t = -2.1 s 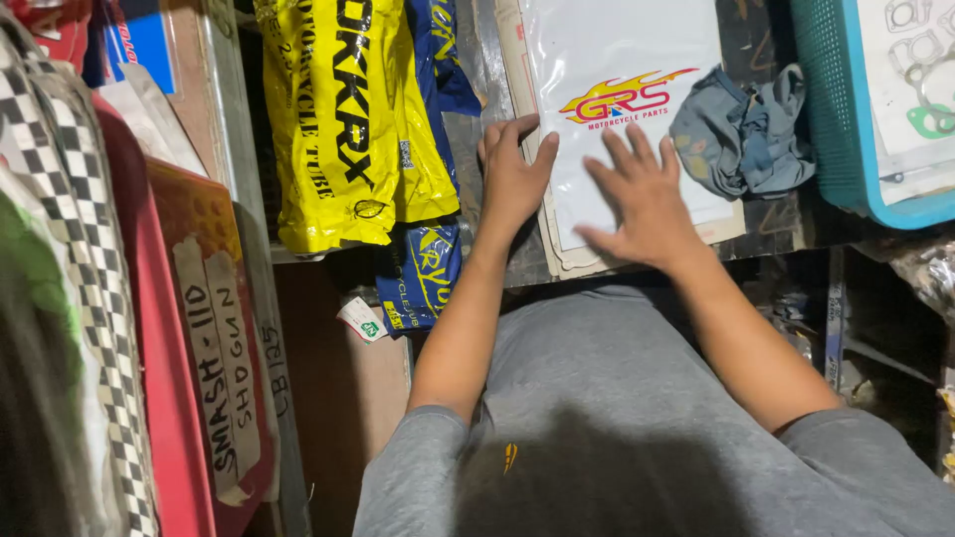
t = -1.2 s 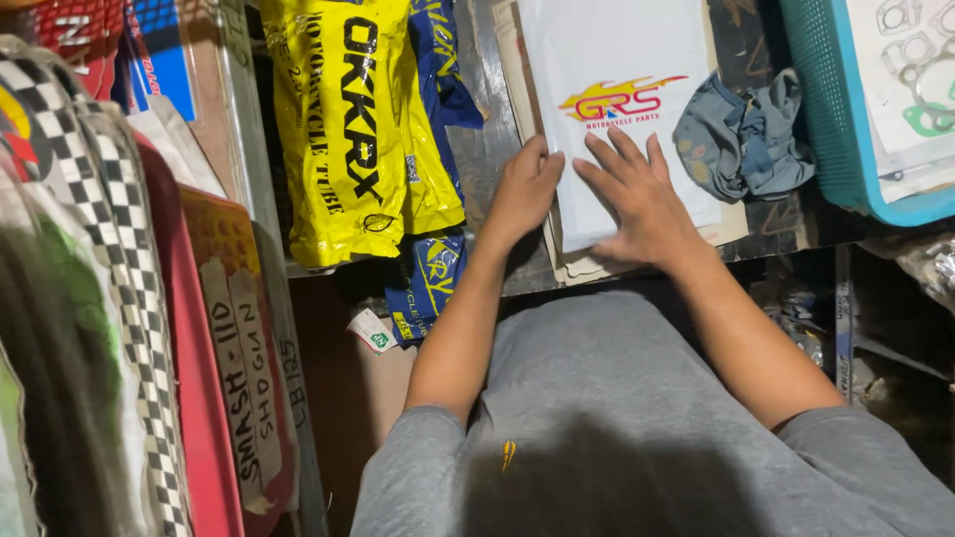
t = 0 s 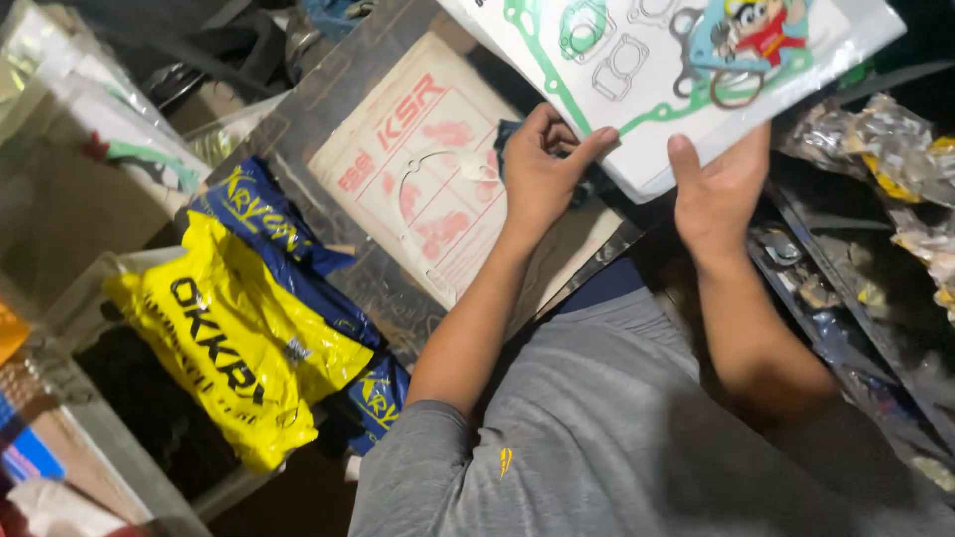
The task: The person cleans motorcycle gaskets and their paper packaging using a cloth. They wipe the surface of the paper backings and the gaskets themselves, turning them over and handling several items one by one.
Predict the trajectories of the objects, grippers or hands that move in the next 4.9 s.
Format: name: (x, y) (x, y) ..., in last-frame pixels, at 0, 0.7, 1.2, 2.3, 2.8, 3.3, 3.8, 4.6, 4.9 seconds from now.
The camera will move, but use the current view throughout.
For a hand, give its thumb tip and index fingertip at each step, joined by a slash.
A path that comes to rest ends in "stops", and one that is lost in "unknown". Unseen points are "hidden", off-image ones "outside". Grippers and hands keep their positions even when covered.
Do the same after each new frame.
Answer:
GRS gasket kit in plastic packet: (664, 45) (761, 81) stops
blue-grey cloth: (515, 142) (614, 120) (667, 125) (550, 105) (604, 53) (556, 86) (659, 56) (674, 55) (678, 60)
white loop gasket: (470, 224) (470, 224) (575, 169) (579, 180) (579, 178) (586, 171) (596, 172) (574, 118) (563, 117)
KSR printed paper backing sheet: (455, 186) (455, 186) (455, 186) (575, 132) (582, 135) (583, 124) (584, 130) (577, 108) (573, 102)
left hand: (611, 136)/(581, 126) (545, 140)/(547, 129) (508, 162)/(488, 121) (535, 184)/(520, 173) (544, 188)/(532, 145) (549, 190)/(530, 144) (550, 193)/(535, 150) (548, 180)/(524, 128) (555, 198)/(538, 149)
right hand: (653, 133)/(722, 84) (587, 181)/(583, 142) (678, 124)/(670, 110) (537, 153)/(509, 122) (585, 85)/(583, 28) (546, 141)/(528, 141) (624, 89)/(612, 68) (624, 63)/(623, 23) (632, 84)/(618, 42)

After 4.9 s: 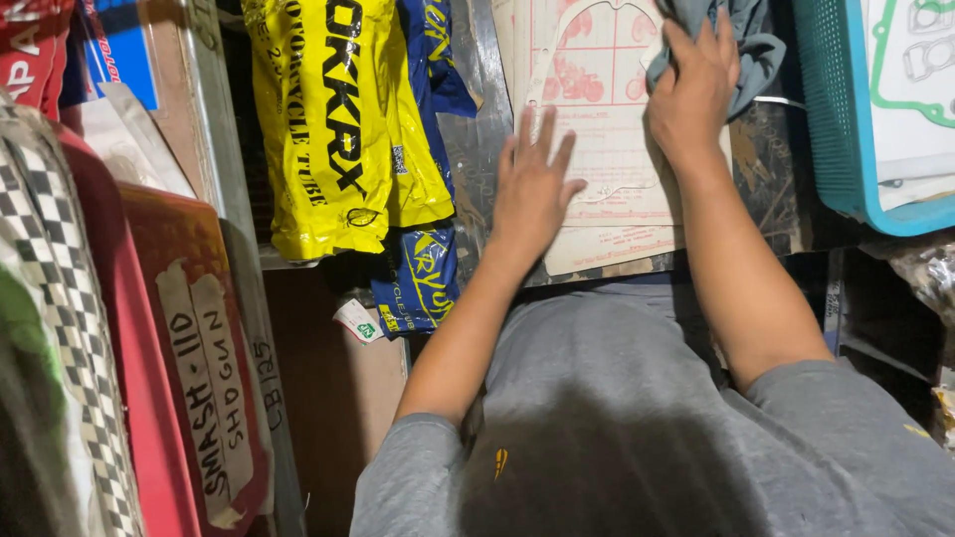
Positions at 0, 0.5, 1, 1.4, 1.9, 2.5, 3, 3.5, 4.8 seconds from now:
blue-grey cloth: (727, 52) (708, 65) (667, 97) (636, 119) (688, 79) (714, 76) (642, 113) (621, 126) (626, 140)
white loop gasket: (600, 101) (587, 102) (607, 98) (605, 81) (612, 66) (606, 66) (612, 67) (615, 71) (619, 74)
left hand: (582, 184)/(569, 132) (511, 136)/(509, 88) (533, 117)/(543, 76) (538, 103)/(549, 66) (587, 152)/(568, 112) (579, 151)/(565, 112) (575, 163)/(569, 121) (555, 150)/(563, 138) (562, 155)/(569, 120)
right hand: (675, 73)/(666, 28) (690, 99)/(679, 96) (616, 179)/(615, 147) (597, 185)/(605, 173) (638, 112)/(664, 54) (646, 115)/(643, 100) (590, 161)/(590, 144) (574, 172)/(564, 153) (592, 195)/(582, 181)

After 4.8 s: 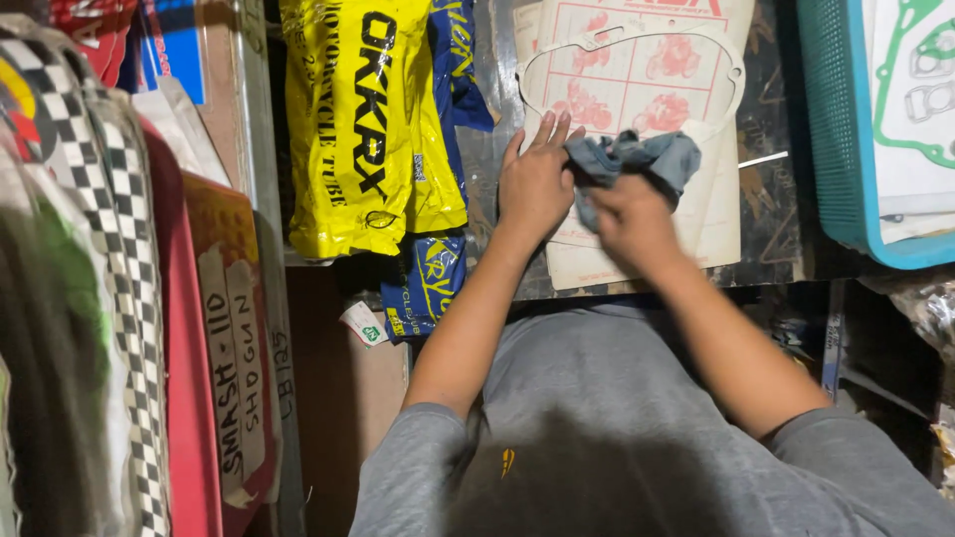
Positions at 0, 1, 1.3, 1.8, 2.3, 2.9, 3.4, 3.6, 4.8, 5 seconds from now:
blue-grey cloth: (634, 161) (697, 117) (628, 156) (648, 144) (681, 126) (697, 125) (650, 139) (639, 141) (603, 133) (618, 128)
white loop gasket: (631, 97) (627, 102) (627, 99) (627, 102) (624, 106) (624, 103) (626, 100) (624, 99) (629, 186) (636, 185)
KSR printed paper backing sheet: (634, 119) (635, 118) (632, 117) (636, 120) (632, 123) (631, 120) (631, 118) (629, 117) (620, 104) (626, 103)
left hand: (572, 171)/(580, 138) (577, 168)/(582, 131) (569, 172)/(573, 156) (584, 187)/(577, 136) (568, 185)/(575, 140) (563, 181)/(575, 137) (566, 186)/(572, 135) (573, 184)/(574, 137) (563, 159)/(569, 144) (572, 161)/(574, 142)
right hand: (599, 212)/(590, 198) (661, 151)/(654, 151) (589, 205)/(580, 194) (628, 184)/(618, 181) (651, 152)/(647, 166) (646, 161)/(628, 134) (612, 179)/(588, 155) (603, 191)/(582, 165) (578, 162)/(574, 139) (620, 154)/(612, 129)

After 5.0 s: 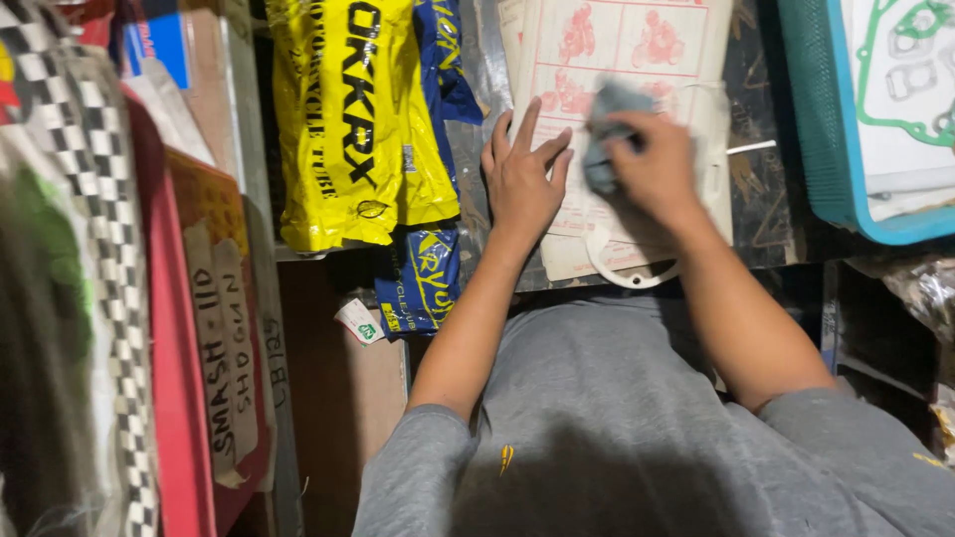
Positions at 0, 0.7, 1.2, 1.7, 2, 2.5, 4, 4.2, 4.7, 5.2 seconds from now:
blue-grey cloth: (615, 122) (656, 84) (693, 81) (666, 110) (679, 108) (682, 111) (675, 73) (681, 73) (601, 139) (603, 120)
white loop gasket: (634, 179) (635, 169) (644, 175) (635, 178) (632, 175) (632, 174) (633, 178) (630, 177) (610, 166) (609, 163)
KSR printed paper backing sheet: (622, 97) (622, 90) (631, 91) (612, 95) (613, 96) (616, 99) (612, 92) (611, 92) (601, 99) (603, 102)
left hand: (569, 156)/(571, 137) (588, 171)/(576, 127) (596, 174)/(582, 125) (589, 178)/(566, 133) (592, 180)/(569, 142) (595, 182)/(576, 140) (592, 184)/(568, 142) (592, 186)/(570, 134) (556, 128)/(543, 96) (559, 163)/(525, 146)
right hand: (618, 148)/(608, 123) (604, 126)/(589, 101) (633, 117)/(626, 108) (604, 159)/(593, 107) (602, 147)/(584, 107) (626, 150)/(609, 113) (676, 111)/(673, 70) (680, 114)/(681, 75) (617, 172)/(601, 147) (617, 147)/(603, 126)

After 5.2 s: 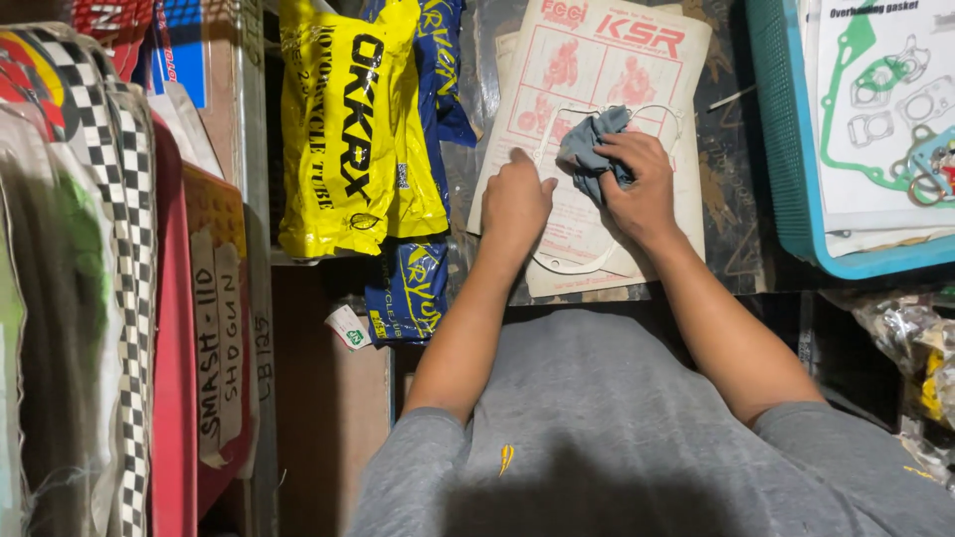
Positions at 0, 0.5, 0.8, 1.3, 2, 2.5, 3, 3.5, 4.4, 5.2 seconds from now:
blue-grey cloth: (594, 146) (596, 146) (598, 147) (568, 211) (575, 164) (586, 164) (559, 180) (566, 182) (568, 176) (618, 149)
white loop gasket: (600, 186) (602, 187) (598, 193) (614, 138) (622, 116) (621, 101) (615, 104) (613, 106) (613, 103) (599, 109)
left hand: (551, 184)/(520, 167) (540, 189)/(517, 170) (545, 180)/(521, 175) (562, 116)/(546, 107) (551, 169)/(543, 132) (559, 189)/(533, 128) (544, 191)/(525, 129) (544, 192)/(526, 132) (547, 190)/(527, 133) (573, 185)/(555, 182)
right hand: (607, 172)/(594, 151) (609, 169)/(597, 147) (610, 170)/(596, 148) (564, 248)/(557, 207) (593, 194)/(573, 173) (582, 204)/(579, 175) (561, 211)/(564, 193) (575, 205)/(571, 192) (575, 200)/(577, 187) (603, 164)/(619, 157)

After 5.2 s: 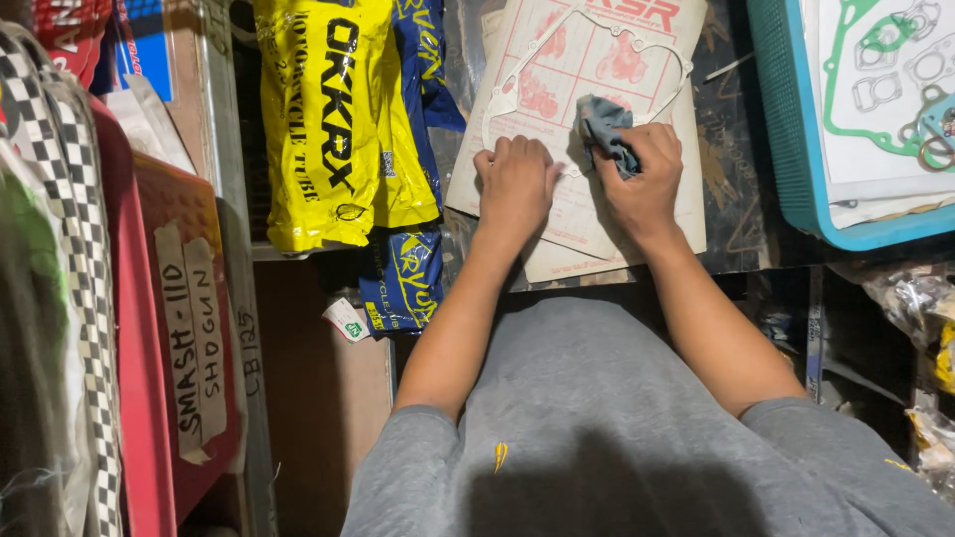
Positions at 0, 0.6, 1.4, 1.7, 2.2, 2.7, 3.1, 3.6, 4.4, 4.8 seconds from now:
blue-grey cloth: (604, 130) (622, 128) (590, 134) (586, 136) (614, 133) (647, 108) (673, 87) (653, 105) (619, 118) (632, 135)
white loop gasket: (585, 90) (525, 81) (563, 93) (565, 93) (588, 92) (586, 99) (586, 103) (562, 96) (530, 111) (548, 110)
KSR printed paper backing sheet: (577, 107) (577, 107) (577, 107) (573, 108) (585, 112) (585, 111) (585, 115) (584, 115) (570, 119) (595, 117)
left hand: (561, 169)/(542, 166) (560, 143)/(538, 133) (521, 145)/(477, 93) (559, 179)/(529, 114) (576, 186)/(557, 127) (567, 185)/(557, 121) (568, 187)/(553, 121) (513, 157)/(496, 111) (566, 185)/(554, 136) (574, 180)/(559, 130)
right hand: (590, 146)/(606, 138) (606, 145)/(620, 139) (595, 159)/(593, 138) (591, 156)/(595, 139) (622, 153)/(627, 135) (654, 132)/(651, 116) (678, 111)/(686, 99) (656, 131)/(661, 120) (621, 142)/(626, 134) (637, 155)/(645, 144)

